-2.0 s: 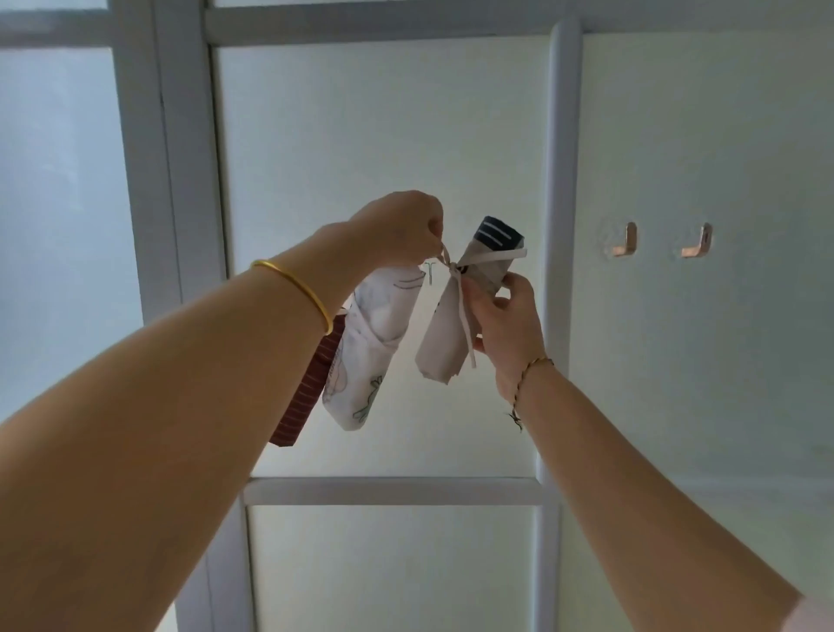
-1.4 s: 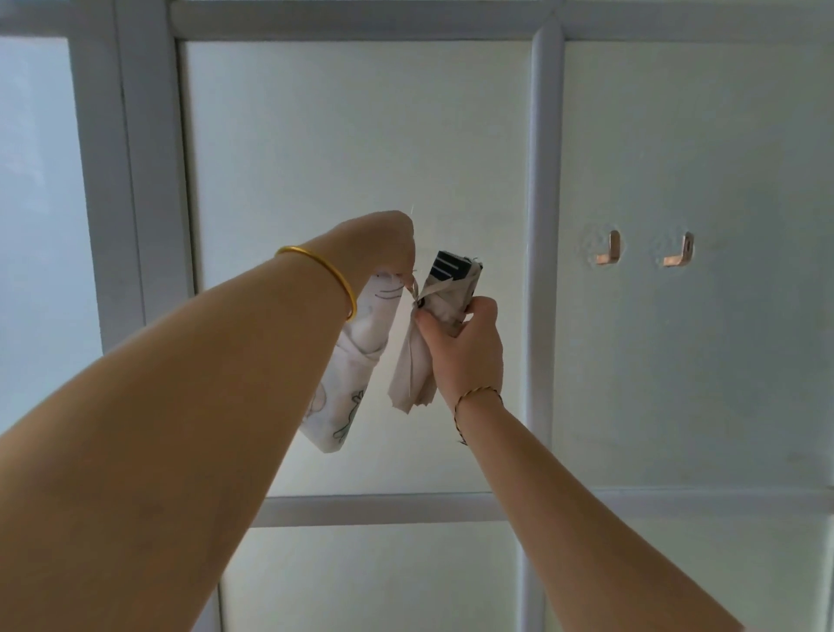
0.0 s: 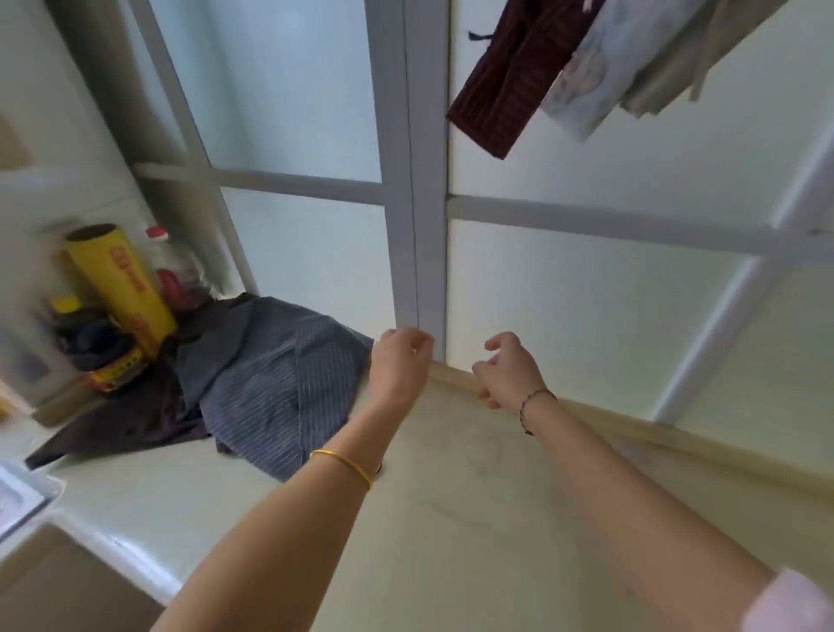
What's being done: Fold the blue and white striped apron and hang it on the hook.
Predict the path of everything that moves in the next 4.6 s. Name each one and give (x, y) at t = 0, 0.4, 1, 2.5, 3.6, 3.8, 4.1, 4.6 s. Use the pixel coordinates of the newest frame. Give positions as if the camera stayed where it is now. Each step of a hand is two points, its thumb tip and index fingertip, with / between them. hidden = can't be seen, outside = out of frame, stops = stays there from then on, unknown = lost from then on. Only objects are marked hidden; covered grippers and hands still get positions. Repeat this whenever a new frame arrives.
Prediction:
blue and white striped apron: (278, 381) (278, 381) (280, 373) (387, 459) (384, 422) (384, 415) (364, 438) (350, 462)
left hand: (426, 340)/(436, 355) (310, 423)/(291, 422) (390, 377)/(383, 375) (443, 545)/(451, 521) unknown
right hand: (480, 364)/(485, 346) (364, 434)/(363, 425) (380, 404)/(376, 393) (501, 490)/(501, 491) unknown

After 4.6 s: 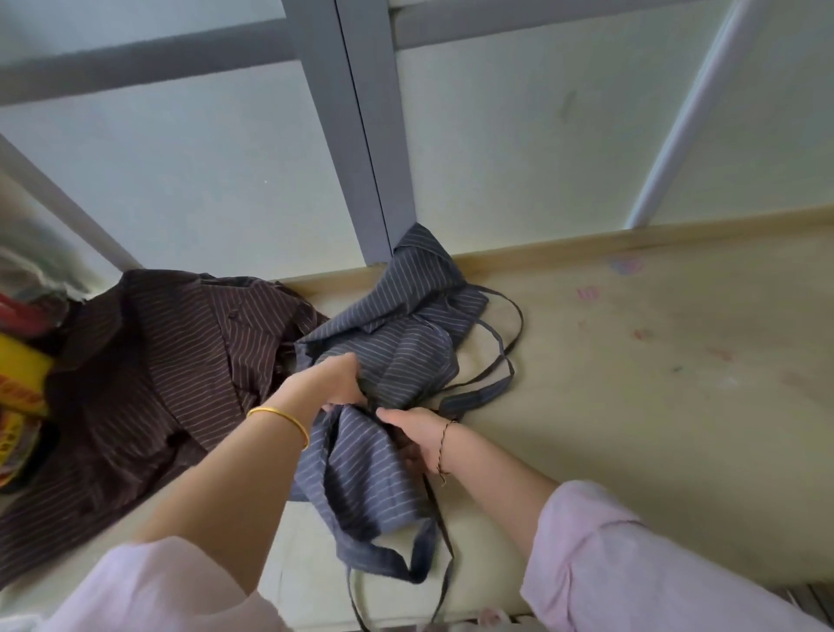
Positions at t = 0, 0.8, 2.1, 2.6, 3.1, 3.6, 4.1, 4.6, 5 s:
blue and white striped apron: (378, 397) (541, 394) (673, 498) outside outside outside outside outside outside
left hand: (364, 399)/(356, 380) (496, 327)/(489, 305) (573, 501)/(569, 490) unknown
right hand: (371, 409)/(373, 428) (560, 342)/(550, 322) outside outside outside outside outside outside outside

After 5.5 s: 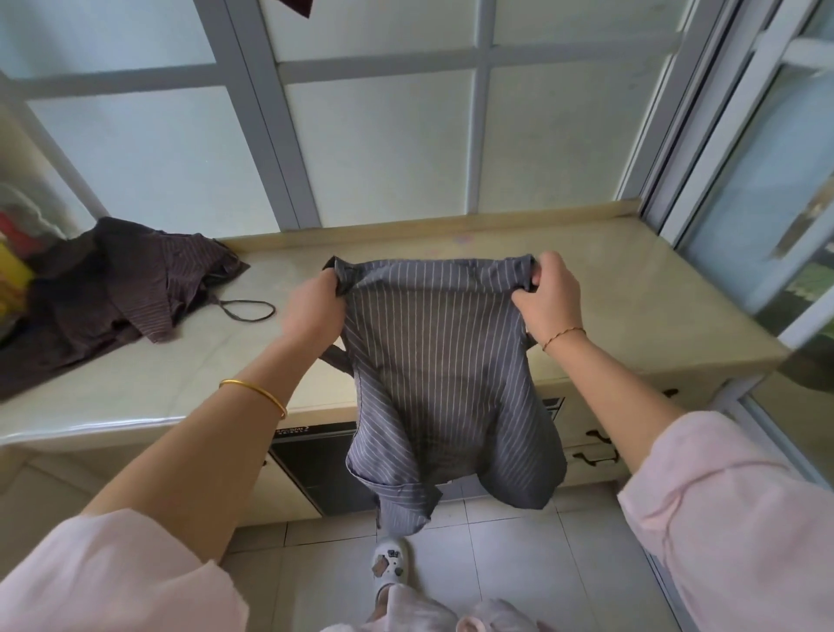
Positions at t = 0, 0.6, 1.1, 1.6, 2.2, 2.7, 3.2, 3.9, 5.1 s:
blue and white striped apron: (440, 384) (436, 405) (420, 465) (354, 336) (432, 308) (433, 319) (434, 293) (424, 322) (496, 281)
left hand: (329, 292)/(333, 290) (333, 335)/(338, 336) (342, 423)/(344, 424) (280, 102)/(271, 105) (490, 234)/(504, 204) (487, 284)/(484, 261) (470, 260)/(464, 266) (398, 272)/(392, 267) (581, 290)/(582, 293)
right hand: (523, 288)/(531, 276) (524, 301)/(517, 305) (513, 409)/(506, 424) (438, 166)/(438, 178) (569, 270)/(577, 276) (574, 273)/(584, 267) (492, 268)/(481, 278) (515, 275)/(518, 269) (643, 279)/(620, 289)

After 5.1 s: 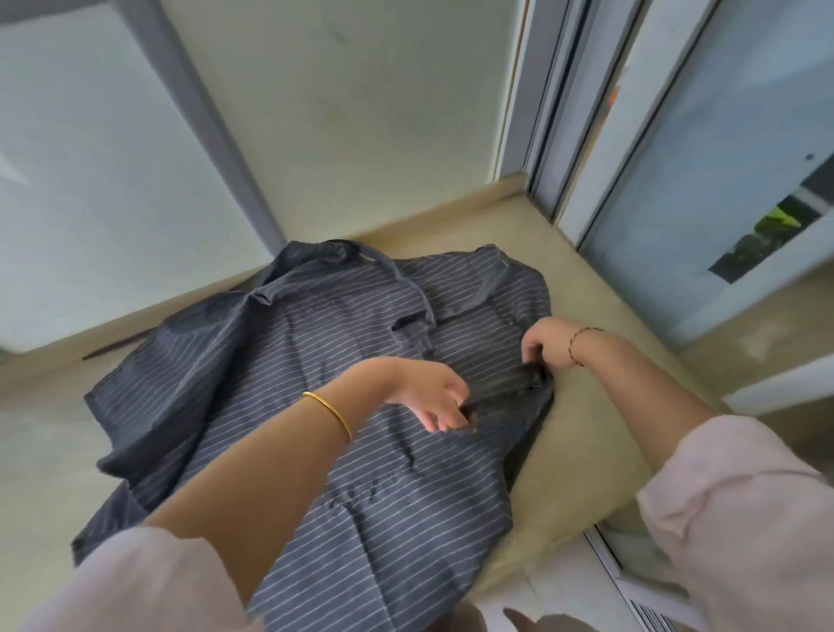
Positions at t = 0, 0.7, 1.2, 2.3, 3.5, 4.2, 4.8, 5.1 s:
blue and white striped apron: (332, 417) (337, 426) (330, 421) (304, 490) (267, 588) (292, 418) (261, 428) (270, 429)
left hand: (463, 424)/(466, 426) (436, 426)/(447, 436) (493, 406)/(504, 396) outside outside (241, 415)/(245, 373) (288, 536)/(277, 491) (272, 534)/(282, 491)
right hand: (549, 348)/(520, 358) (547, 340)/(535, 341) (551, 346)/(548, 339) (426, 606)/(411, 591) (408, 548)/(406, 520) (334, 418)/(356, 384) (332, 270)/(329, 268) (349, 485)/(327, 456)

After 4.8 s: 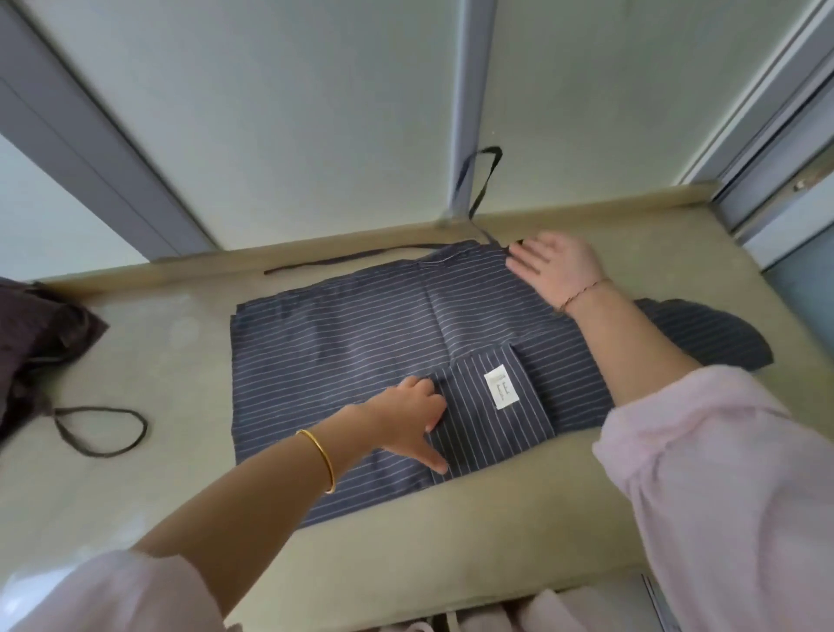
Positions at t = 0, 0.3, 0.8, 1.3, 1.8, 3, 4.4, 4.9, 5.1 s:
blue and white striped apron: (437, 365) (437, 369) (438, 458) (432, 448) (425, 442) (391, 418) (414, 393) (426, 411) (425, 411)
left hand: (450, 467)/(435, 425) (425, 462)/(432, 428) (396, 531)/(384, 525) (356, 351)/(352, 333) (356, 347)/(353, 330) (426, 325)/(421, 286) (586, 381)/(578, 370) (589, 400)/(578, 366) (588, 409)/(584, 360)
right hand: (539, 235)/(525, 233) (509, 439)/(485, 408) (493, 533)/(489, 533) (484, 313)/(495, 305) (482, 301)/(486, 302) (517, 284)/(520, 281) (645, 385)/(646, 375) (654, 399)/(653, 358) (669, 389)/(704, 345)

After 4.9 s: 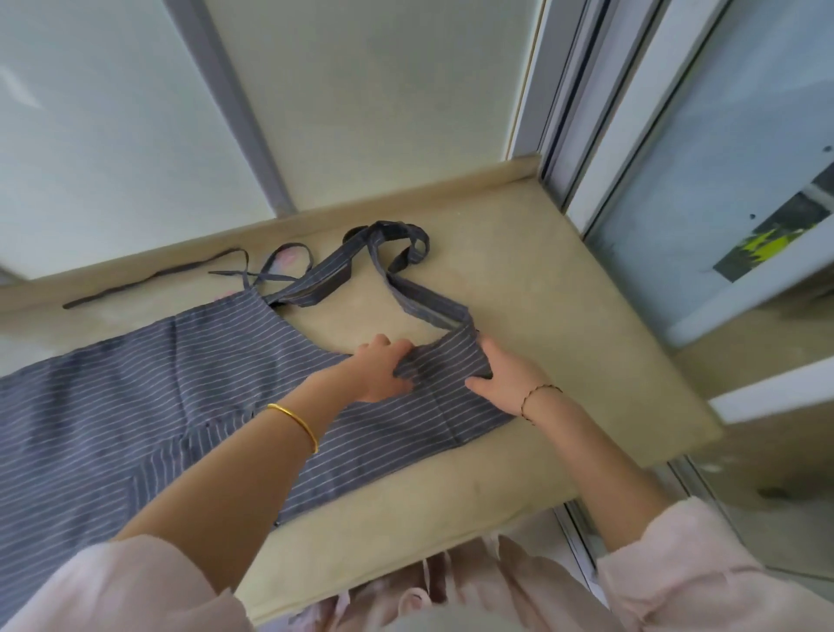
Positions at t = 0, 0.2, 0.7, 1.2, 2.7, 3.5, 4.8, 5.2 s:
blue and white striped apron: (228, 424) (230, 424) (232, 417) (236, 413) (195, 444) (199, 448) (228, 422) (230, 412)
left hand: (411, 384)/(408, 352) (413, 393)/(413, 345) (419, 369)/(411, 337) (369, 268)/(365, 238) (287, 439)/(284, 406) (357, 423)/(344, 369) (454, 324)/(454, 320) (458, 320)/(470, 325)
right hand: (464, 374)/(469, 333) (486, 361)/(516, 314) (502, 380)/(507, 373) (450, 283)/(455, 270) (409, 370)/(397, 377) (433, 367)/(427, 379) (488, 329)/(496, 329) (479, 336)/(491, 333)

